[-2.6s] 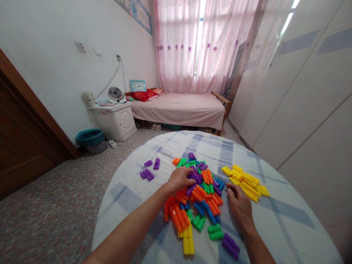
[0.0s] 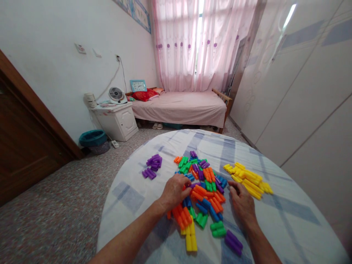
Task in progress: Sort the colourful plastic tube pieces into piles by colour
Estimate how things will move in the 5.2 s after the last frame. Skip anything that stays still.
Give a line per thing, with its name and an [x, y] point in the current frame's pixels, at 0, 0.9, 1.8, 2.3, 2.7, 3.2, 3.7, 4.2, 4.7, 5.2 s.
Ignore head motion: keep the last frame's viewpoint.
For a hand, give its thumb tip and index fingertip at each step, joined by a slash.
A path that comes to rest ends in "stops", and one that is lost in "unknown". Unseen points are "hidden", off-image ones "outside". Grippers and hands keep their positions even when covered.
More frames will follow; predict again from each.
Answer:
purple tube piece: [190, 186] hidden [151, 163] hidden hidden hidden hidden hidden hidden hidden
purple tube piece: [194, 155] [194, 155] [187, 151] hidden hidden hidden hidden hidden hidden hidden
purple tube piece: [205, 165] [205, 165] [205, 165] [205, 165] [207, 166] [167, 153] [156, 152] stops
purple tube piece: [200, 175] [200, 175] [200, 175] [200, 175] [200, 175] [200, 175] [200, 175] [188, 159] [163, 157] [162, 158]
left hand: [190, 188]/[191, 187] [169, 162]/[171, 159] [185, 154]/[189, 152] [177, 158]/[179, 157] [204, 168]/[206, 166] [168, 156]/[169, 152] [186, 164]/[191, 160] [187, 163]/[188, 159] [164, 156]/[165, 153] [201, 178]/[202, 176]

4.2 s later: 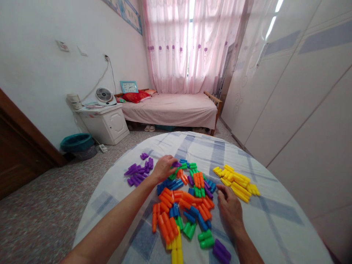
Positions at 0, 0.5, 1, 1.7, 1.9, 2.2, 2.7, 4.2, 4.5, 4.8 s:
purple tube piece: [177, 164] [151, 163] stops
purple tube piece: [191, 180] [191, 180] [192, 181] [140, 173] hidden hidden hidden hidden hidden hidden
long purple tube piece: [222, 252] [222, 252] [222, 252] [222, 252] [222, 252] [222, 252] [222, 252] [211, 205] [186, 186] [186, 186]
purple tube piece: [208, 192] [208, 192] [208, 192] [208, 192] [208, 192] [208, 192] [208, 192] [208, 192] [204, 183] [204, 183]
orange tube piece: [199, 180] [199, 180] [199, 180] [199, 180] [199, 180] [199, 180] [197, 178] [243, 236] stops
left hand: [176, 167]/[177, 164] [152, 162]/[153, 158] [191, 183]/[192, 181] [142, 171]/[143, 167] [148, 174]/[148, 168] [158, 183]/[164, 179] stops
right hand: [220, 191]/[216, 187] [220, 191]/[216, 187] [220, 191]/[216, 187] [221, 191]/[217, 187] [220, 191]/[217, 187] [217, 192]/[215, 186] [197, 180]/[200, 174] [208, 210]/[207, 200] [204, 185]/[203, 179] [206, 189]/[203, 182]

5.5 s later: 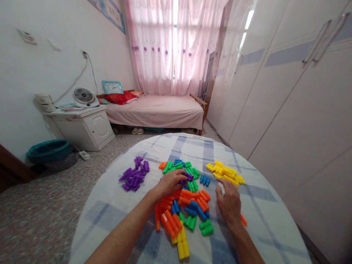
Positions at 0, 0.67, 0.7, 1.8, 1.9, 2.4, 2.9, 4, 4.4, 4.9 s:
long purple tube piece: [184, 181] [185, 176] [185, 176] [145, 167] [145, 167] hidden hidden hidden hidden hidden
purple tube piece: [189, 177] [191, 179] [191, 178] [146, 172] hidden hidden hidden hidden hidden hidden
orange tube piece: [205, 196] [205, 196] [205, 196] [205, 196] [205, 196] [205, 196] [204, 197] [233, 207] [233, 207] hidden
orange tube piece: [202, 204] [202, 204] [202, 204] [202, 204] [202, 204] [202, 204] [202, 203] [251, 227] stops
bunch of orange tube pieces: hidden hidden hidden [182, 202] [182, 202] [182, 202] [182, 202] [187, 200] [191, 198] [219, 195]
left hand: [180, 185]/[189, 182] [184, 180]/[190, 177] [184, 180]/[190, 177] [148, 175]/[151, 169] [159, 184]/[160, 178] [166, 188]/[168, 181] [163, 186]/[167, 183] stops
right hand: [218, 185]/[215, 179] [244, 190]/[240, 186] [244, 189]/[240, 186] [241, 189]/[238, 186] [241, 189]/[238, 185] [206, 197]/[204, 188] [201, 198]/[198, 194] [193, 209]/[187, 192] [193, 208]/[187, 195] [226, 195]/[224, 192]

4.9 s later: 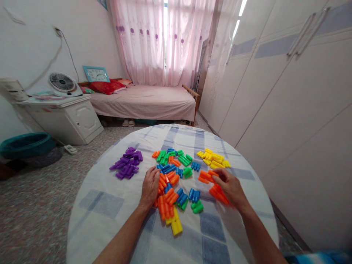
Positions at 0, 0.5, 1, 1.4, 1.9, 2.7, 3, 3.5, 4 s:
bunch of orange tube pieces: [207, 177] [225, 185] [225, 185] hidden hidden hidden hidden hidden hidden
orange tube piece: [172, 197] [172, 197] [172, 196] [212, 183] [229, 187] [229, 187] hidden hidden hidden
long orange tube piece: [166, 208] [166, 208] [166, 208] [166, 208] [166, 208] [198, 189] [228, 185] [232, 185] [232, 185]
blue tube piece: [181, 197] [181, 197] [205, 193] [219, 191] [240, 197] [240, 197] [240, 197] [240, 197] [244, 198]
right hand: [214, 176]/[212, 174] [237, 187]/[236, 185] [171, 205]/[167, 190] [208, 188]/[208, 177] [204, 195]/[203, 184] [198, 192]/[198, 179] [236, 180]/[235, 173] [239, 181]/[236, 178] [241, 202]/[237, 189]

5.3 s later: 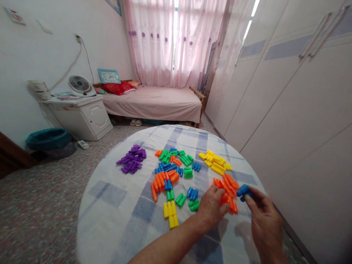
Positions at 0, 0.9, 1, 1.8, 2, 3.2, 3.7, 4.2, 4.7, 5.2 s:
blue tube piece: [243, 191] [149, 168] [148, 170] [131, 184] [128, 190] stops
blue tube piece: [168, 185] [168, 185] [168, 185] [168, 185] [168, 185] [180, 189] [181, 187] [177, 186] [173, 185] [170, 184]
green tube piece: [170, 195] [170, 195] [170, 195] [170, 195] [170, 195] [184, 182] [187, 180] [193, 182] [189, 183] [189, 183]
left hand: [226, 204]/[230, 196] [151, 173]/[151, 165] [149, 175]/[150, 167] [134, 185]/[136, 177] [140, 185]/[141, 177] [178, 194]/[180, 185] [181, 193]/[185, 180] [179, 191]/[183, 179] [185, 194]/[188, 180] [167, 188]/[171, 182]
right hand: [247, 194]/[248, 187] [196, 183]/[192, 178] [194, 184]/[191, 180] [194, 183]/[190, 181] [194, 183]/[191, 181] [192, 185]/[189, 181] [190, 185]/[187, 183] [194, 181]/[191, 181] [191, 185]/[188, 183] [195, 182]/[190, 180]

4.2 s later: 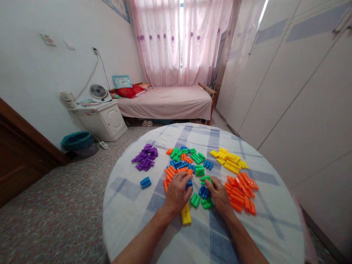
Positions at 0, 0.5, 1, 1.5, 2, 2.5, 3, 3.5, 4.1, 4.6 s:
blue tube piece: [189, 183] [185, 182] [182, 182] [152, 176] [149, 177] stops
blue tube piece: [204, 192] [204, 192] [204, 192] [204, 192] [211, 193] [174, 183] [151, 182] [148, 185] [144, 189] [144, 189]
left hand: [192, 188]/[195, 177] [198, 191]/[200, 178] [179, 185]/[183, 179] [153, 181]/[154, 175] [214, 199]/[209, 190] [177, 184]/[179, 178] [155, 180]/[155, 170] [159, 172]/[160, 170] [188, 178]/[185, 170] unknown
right hand: [206, 179]/[203, 179] [203, 183]/[200, 181] [207, 180]/[202, 178] [211, 182]/[206, 177] [217, 181]/[209, 177] [216, 180]/[208, 177] [215, 181]/[207, 178] stops

